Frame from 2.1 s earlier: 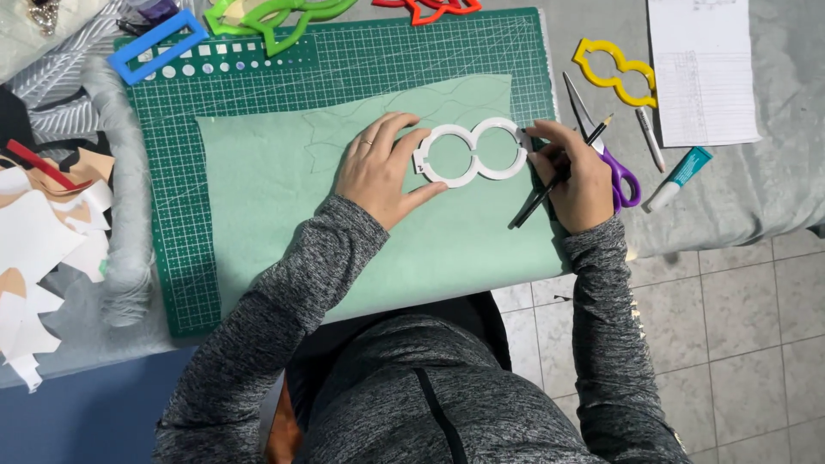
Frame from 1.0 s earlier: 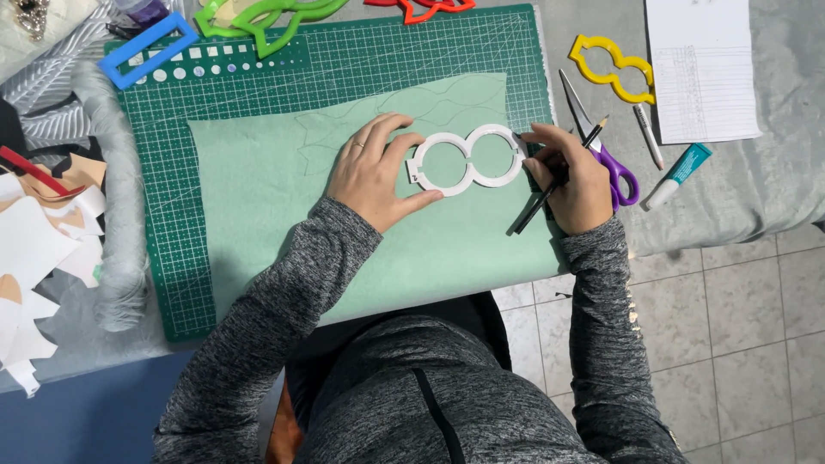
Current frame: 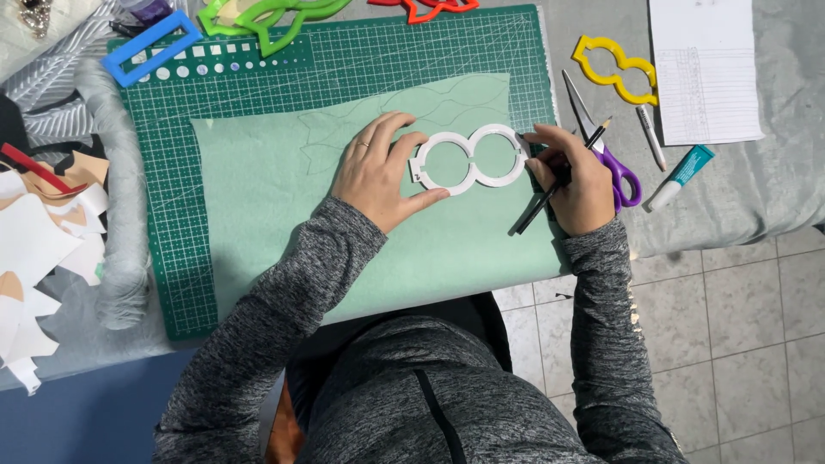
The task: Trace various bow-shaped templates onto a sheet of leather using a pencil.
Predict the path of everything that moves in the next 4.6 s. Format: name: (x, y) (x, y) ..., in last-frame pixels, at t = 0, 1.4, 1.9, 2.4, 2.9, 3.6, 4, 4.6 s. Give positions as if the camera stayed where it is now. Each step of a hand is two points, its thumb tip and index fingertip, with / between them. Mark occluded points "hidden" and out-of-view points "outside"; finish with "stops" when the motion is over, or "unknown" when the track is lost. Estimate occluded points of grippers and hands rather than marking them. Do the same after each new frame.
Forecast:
white double-ring bow template: (470, 160) (453, 158) (450, 162) (449, 163) (468, 157) stops
black pencil: (565, 175) (513, 129) (508, 137) (509, 138) (522, 166) (558, 162) (558, 150) (562, 132)
left hand: (445, 190)/(423, 138) (449, 188)/(444, 126) stops
right hand: (529, 159)/(538, 124) (446, 149)/(470, 141) (445, 152)/(470, 145) (445, 150)/(468, 145) (467, 151)/(486, 153) (492, 148)/(515, 153) (494, 143)/(516, 149) (499, 126)/(523, 131)

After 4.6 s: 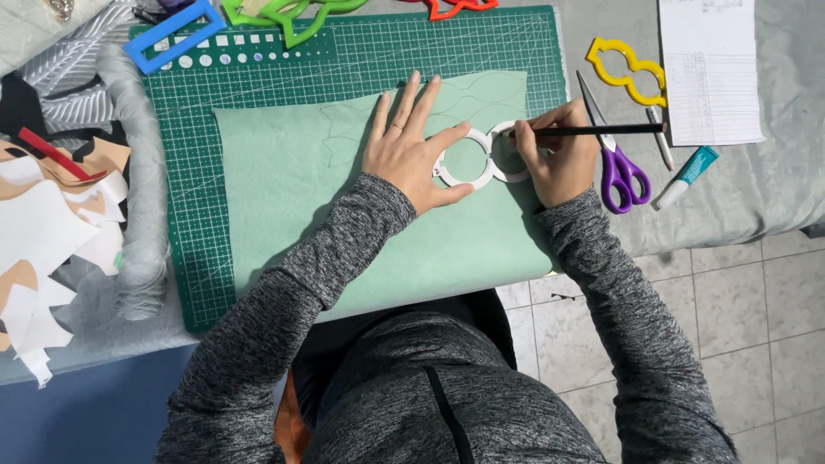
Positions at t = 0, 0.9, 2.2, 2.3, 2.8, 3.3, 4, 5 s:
black pencil: (584, 130) (612, 160) (538, 133) (541, 111) (536, 70) (588, 102) (575, 152) (589, 70)
right hand: (520, 123)/(544, 129) (553, 137)/(577, 145) (480, 161)/(497, 155) (487, 156)/(502, 147) (491, 134)/(508, 119) (519, 127)/(539, 123) (513, 149)/(537, 147) (539, 124)/(555, 112)

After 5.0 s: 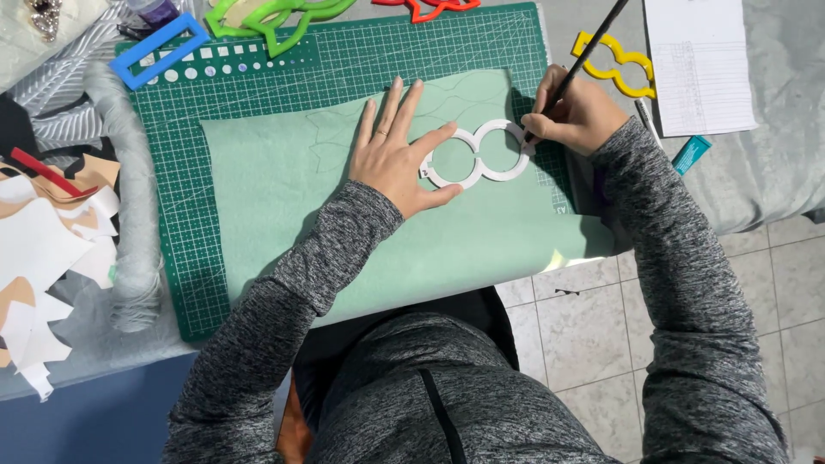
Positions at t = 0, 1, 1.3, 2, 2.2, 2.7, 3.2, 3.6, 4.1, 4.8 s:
white double-ring bow template: (477, 153) (409, 102) (398, 108) stops
black pencil: (576, 68) (603, 186) (579, 192) (547, 205) (545, 205) (555, 203) (550, 208) (559, 208) (597, 189) (597, 192)
left hand: (453, 187)/(451, 127) (402, 138)/(378, 83) (390, 142)/(366, 90) (397, 146)/(369, 92) stops
right hand: (528, 124)/(543, 111) (568, 166)/(581, 164) (535, 168)/(552, 172) (499, 168)/(519, 178) (497, 167)/(519, 178) (506, 166)/(528, 176) (501, 172)/(522, 181) (514, 169)/(531, 178) (551, 155)/(570, 166) (551, 157)/(570, 167)

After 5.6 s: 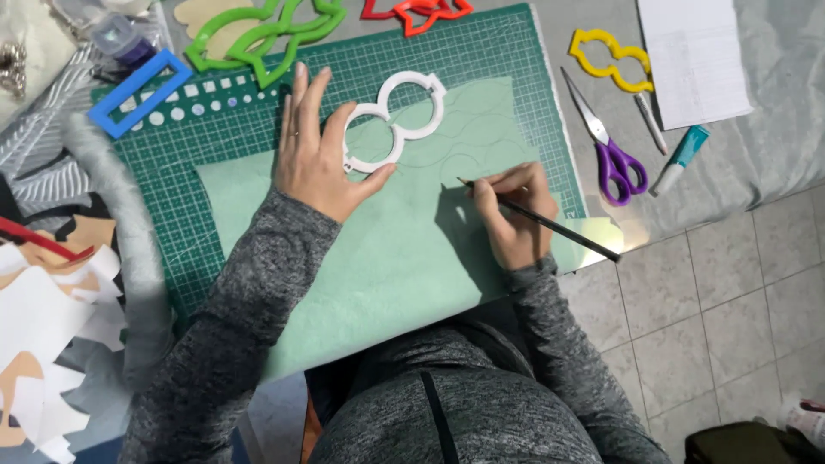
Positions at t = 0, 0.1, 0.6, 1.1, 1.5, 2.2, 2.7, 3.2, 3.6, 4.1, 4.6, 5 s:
white double-ring bow template: (391, 121) (390, 121) (391, 124) (391, 122) (390, 122) (380, 205) (382, 204) (380, 204) (378, 209) stops
black pencil: (539, 219) (523, 214) (513, 219) (517, 220) (532, 212) (522, 228) (478, 222) stops
left hand: (386, 158)/(352, 106) (385, 158)/(352, 106) (388, 159)/(352, 108) (387, 158)/(353, 108) (385, 156)/(351, 107) (366, 242)/(348, 176) (368, 239)/(337, 180) (370, 238)/(335, 182) (366, 240)/(332, 185) (363, 241)/(331, 186) (363, 245)/(332, 188) (366, 248)/(332, 190)
right hand: (480, 184)/(503, 190) (465, 186)/(487, 192) (453, 190)/(477, 195) (458, 190)/(480, 198) (473, 180)/(494, 185) (502, 174)/(491, 149) (438, 201)/(434, 174) (437, 195)/(433, 170) (432, 199)/(428, 176) stops

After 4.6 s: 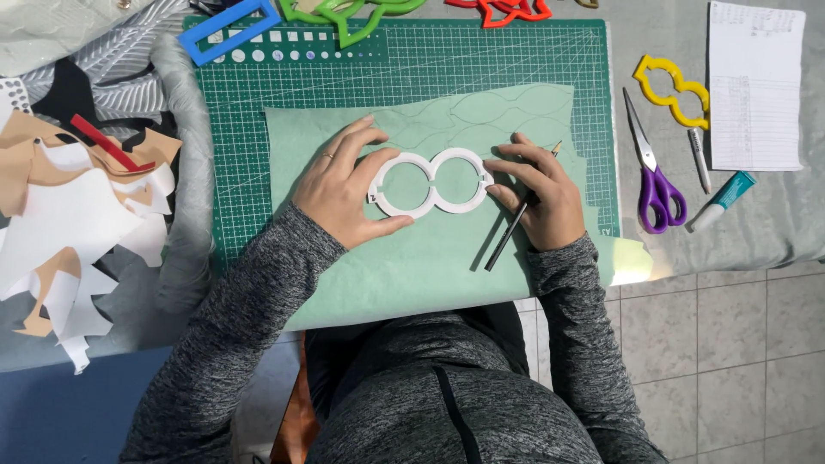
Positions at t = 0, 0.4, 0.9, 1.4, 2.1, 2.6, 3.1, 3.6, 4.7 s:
black pencil: (525, 205) (525, 204) (524, 206) (603, 210) (473, 174) (465, 174) (465, 186) (481, 228) (516, 187)
right hand: (486, 182)/(487, 159) (485, 184)/(486, 161) (485, 186)/(485, 161) (605, 177)/(541, 156) (400, 185)/(422, 179) (394, 187)/(416, 182) (401, 179)/(419, 175) (428, 190)/(443, 195) (455, 178)/(478, 180)

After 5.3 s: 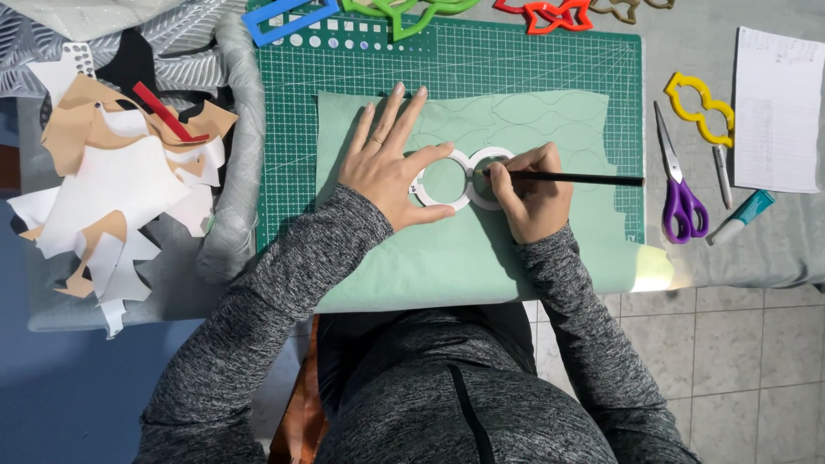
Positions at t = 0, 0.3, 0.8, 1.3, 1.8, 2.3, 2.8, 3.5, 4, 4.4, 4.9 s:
black pencil: (561, 178) (573, 175) (583, 204) (612, 196) (514, 173) (504, 177) (510, 170) (504, 99) (522, 99) (566, 170) (553, 175)
right hand: (496, 166)/(517, 170) (511, 155)/(531, 160) (524, 172)/(548, 181) (543, 167)/(566, 172) (448, 175)/(470, 175) (437, 178)/(459, 174) (446, 185)/(465, 179) (469, 161)/(480, 141) (476, 153)/(488, 138) (497, 168)/(517, 166) (490, 170)/(511, 170)

